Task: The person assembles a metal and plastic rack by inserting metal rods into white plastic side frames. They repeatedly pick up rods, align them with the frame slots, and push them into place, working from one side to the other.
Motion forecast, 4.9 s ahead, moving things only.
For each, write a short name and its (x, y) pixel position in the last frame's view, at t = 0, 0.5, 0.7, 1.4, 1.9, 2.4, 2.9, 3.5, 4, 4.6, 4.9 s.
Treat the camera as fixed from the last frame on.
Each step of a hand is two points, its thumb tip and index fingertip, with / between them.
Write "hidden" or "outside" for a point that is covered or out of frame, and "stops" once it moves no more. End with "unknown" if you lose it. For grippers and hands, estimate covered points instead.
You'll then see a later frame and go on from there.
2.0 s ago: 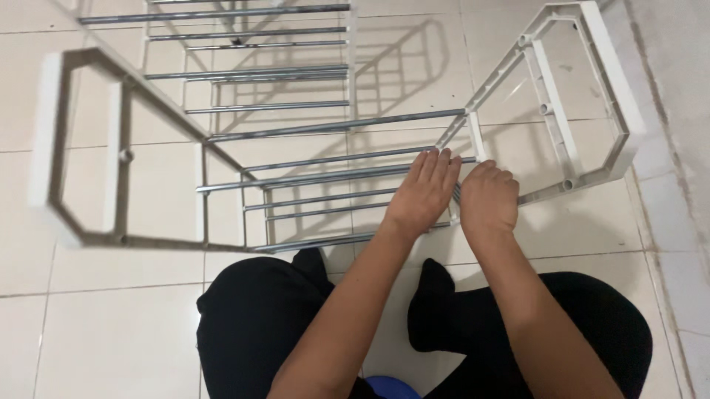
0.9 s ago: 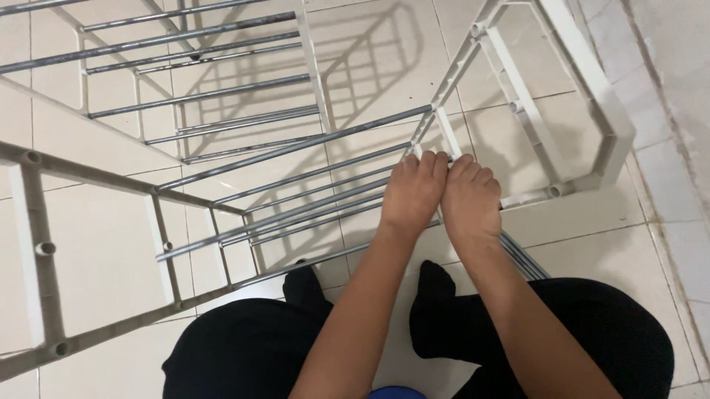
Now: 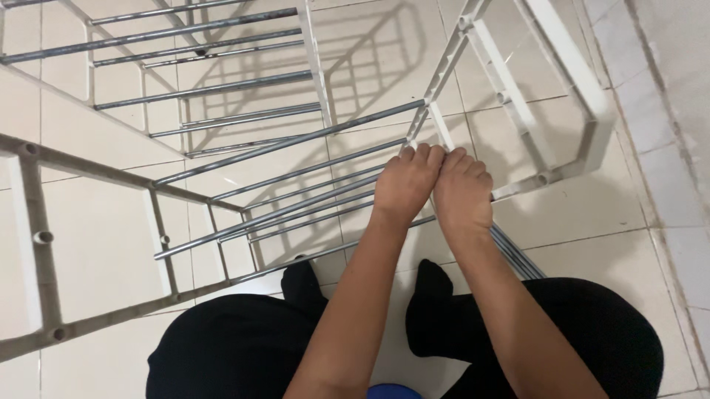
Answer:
partly assembled rack with white side frames and metal rods: (319, 196) (314, 197) (317, 195) (309, 194) (302, 190) (302, 190) (319, 172) (304, 144) stops
gray metal rod: (302, 207) (285, 204) (297, 200) (275, 216) (281, 230) (325, 244) (601, 233) (545, 223) (513, 216) (497, 215) (502, 216)
left hand: (431, 162)/(430, 159) (441, 147)/(429, 158) (426, 163)/(423, 152) (417, 170)/(390, 177) (398, 186)/(390, 177) (415, 222)/(401, 210) (486, 222)/(457, 208) (454, 202)/(457, 187) (435, 196)/(439, 184) stops
right hand: (453, 165)/(462, 161) (455, 165)/(461, 165) (453, 163)/(460, 160) (444, 163)/(458, 147) (431, 153)/(442, 123) (448, 217)/(457, 208) (675, 247)/(705, 246) (510, 224)/(502, 207) (488, 206)/(485, 196) (473, 199)/(475, 195) (464, 193)/(468, 190)

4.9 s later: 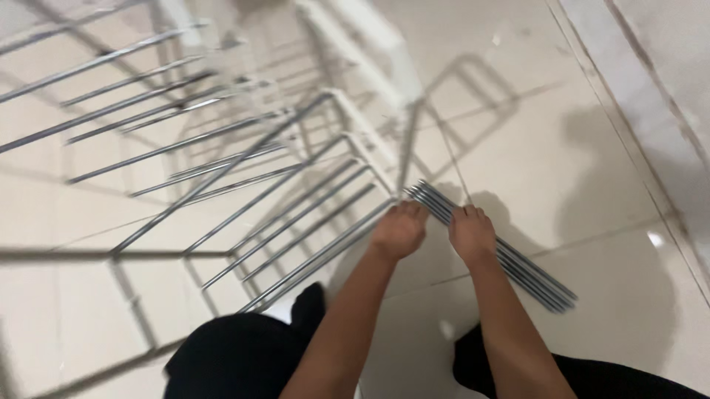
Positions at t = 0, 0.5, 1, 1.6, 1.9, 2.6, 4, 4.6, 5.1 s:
partly assembled rack with white side frames and metal rods: (250, 211) (271, 241) (282, 227) (309, 248) (309, 256) (318, 266) (326, 267) (331, 258) (334, 257)
left hand: (419, 230)/(422, 214) (332, 237)/(318, 219) (176, 300)/(164, 292) (152, 269)/(124, 277) (139, 278)/(150, 280) (164, 275)/(159, 268) (173, 273)/(169, 267) (178, 262)/(174, 256) (184, 263)/(179, 253)
right hand: (453, 220)/(458, 215) (338, 253)/(339, 237) (264, 228)/(232, 195) (273, 243)/(266, 223) (263, 252)/(265, 231) (208, 255)/(217, 251) (194, 259)/(205, 262) (201, 254)/(208, 249) (203, 245)/(212, 246)

